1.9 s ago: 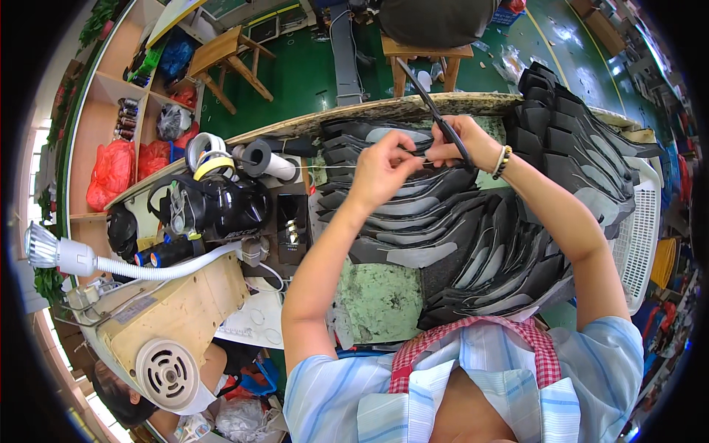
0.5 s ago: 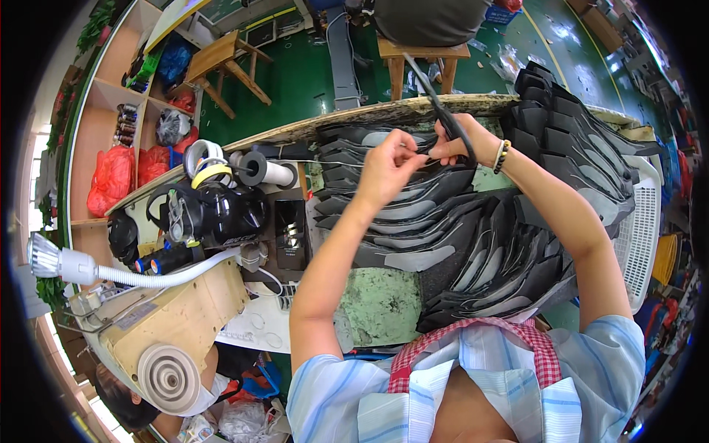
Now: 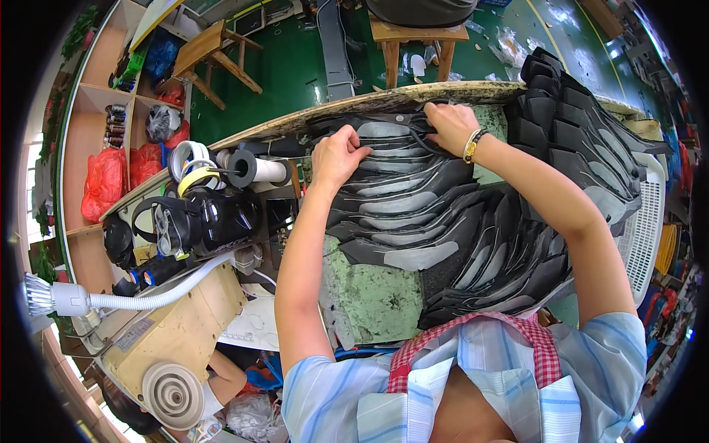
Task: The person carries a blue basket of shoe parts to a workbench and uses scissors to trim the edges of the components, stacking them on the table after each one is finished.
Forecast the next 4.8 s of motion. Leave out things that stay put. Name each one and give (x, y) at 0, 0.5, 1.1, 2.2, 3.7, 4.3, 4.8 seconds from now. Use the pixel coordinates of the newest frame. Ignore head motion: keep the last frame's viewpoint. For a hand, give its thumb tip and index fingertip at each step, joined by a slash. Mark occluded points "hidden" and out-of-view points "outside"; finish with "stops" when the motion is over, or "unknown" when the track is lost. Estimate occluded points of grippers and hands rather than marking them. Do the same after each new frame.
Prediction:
large black-handled scissors: (403, 119) (393, 146) (447, 193) (442, 150) (404, 168) (432, 209) (439, 177)
thin white reinforcing tape: (308, 158) (292, 160) (300, 214) (333, 205) (299, 181) (317, 207) (336, 219)
left hand: (367, 151)/(353, 147) (336, 153)/(332, 145) (378, 227)/(372, 218) (411, 221)/(405, 209) (346, 182)/(340, 178) (389, 234)/(384, 228) (389, 232)/(383, 222)
right hand: (430, 136)/(436, 120) (408, 172)/(428, 133) (449, 217)/(464, 212) (438, 179)/(451, 166) (408, 191)/(437, 163) (433, 242)/(441, 224) (434, 206)/(444, 198)

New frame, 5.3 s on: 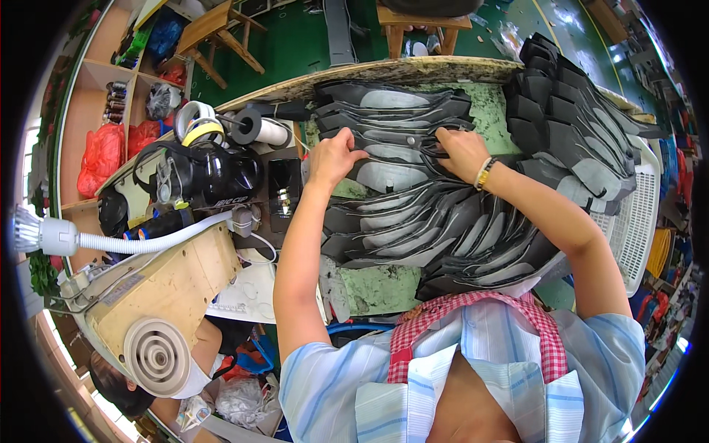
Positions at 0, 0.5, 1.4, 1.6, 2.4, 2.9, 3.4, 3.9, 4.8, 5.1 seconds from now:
large black-handled scissors: (414, 141) (387, 148) (427, 69) (401, 85) (383, 94) (402, 76) outside hidden (444, 198) (468, 162)
black and grey shoe upper piece with tab: (393, 99) (393, 99) (393, 99) (393, 99) (393, 99) (399, 94) outside outside (411, 212) (411, 212)
black and grey shoe upper piece: hidden hidden hidden hidden hidden hidden (410, 106) (401, 78) (404, 101) (404, 101)
thin white reinforcing tape: (306, 146) (295, 149) (299, 119) (299, 123) (283, 120) (301, 118) (301, 118) (301, 118) (333, 210) (319, 195)
left hand: (361, 155)/(348, 148) (340, 161)/(336, 153) (364, 99)/(356, 92) (358, 96)/(347, 95) (339, 102)/(334, 94) (388, 115)/(389, 99) (380, 129)/(382, 111) (361, 103)/(360, 90) (425, 256)/(417, 258) (402, 228)/(395, 231)
right hand: (432, 164)/(443, 144) (401, 171)/(425, 143) (428, 90)/(438, 85) (423, 96)/(426, 90) (396, 114)/(416, 96) (409, 93)/(417, 87) (413, 10)/outside outside (445, 245)/(449, 230) (459, 208)/(470, 197)

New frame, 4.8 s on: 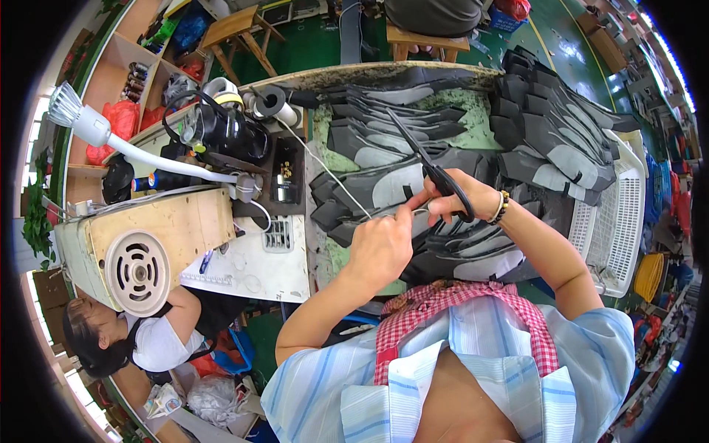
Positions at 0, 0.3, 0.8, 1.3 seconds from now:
large black-handled scissors: (427, 164) (449, 139) (422, 141) (396, 177)
thin white reinforcing tape: (330, 175) (320, 164) (309, 156) (306, 147)
left hand: (409, 217)/(402, 220) (390, 192)/(383, 197) (374, 178)/(363, 186) (343, 172)/(340, 165)
right hand: (426, 203)/(431, 197) (441, 179)/(451, 171) (442, 160)/(448, 151) (404, 203)/(433, 176)

